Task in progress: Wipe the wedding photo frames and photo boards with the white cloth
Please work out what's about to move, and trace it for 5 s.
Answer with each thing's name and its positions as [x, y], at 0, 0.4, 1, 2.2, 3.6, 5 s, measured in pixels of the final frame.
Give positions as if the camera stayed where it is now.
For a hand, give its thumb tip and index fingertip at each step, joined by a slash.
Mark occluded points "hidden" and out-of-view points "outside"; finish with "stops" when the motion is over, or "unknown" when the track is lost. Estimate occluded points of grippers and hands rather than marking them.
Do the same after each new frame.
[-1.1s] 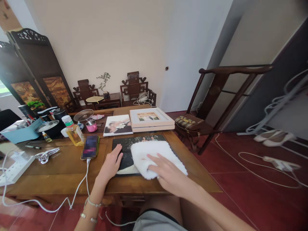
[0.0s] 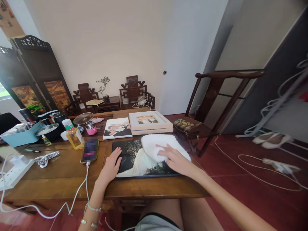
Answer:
fluffy white cloth: [163, 147] [174, 166] [162, 146] [170, 169] [149, 143] [154, 171]
right hand: [170, 161]/[157, 157] [191, 187]/[172, 183] [170, 160]/[155, 157] [187, 195]/[167, 193] [153, 154]/[141, 151] [169, 195]/[150, 196]

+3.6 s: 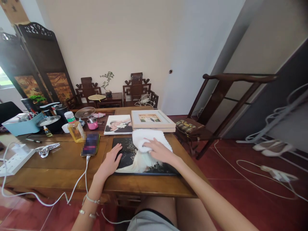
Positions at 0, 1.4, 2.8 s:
fluffy white cloth: [150, 141] [154, 168] [136, 139]
right hand: [153, 152]/[141, 148] [168, 193]/[148, 192] [135, 149]/[126, 145]

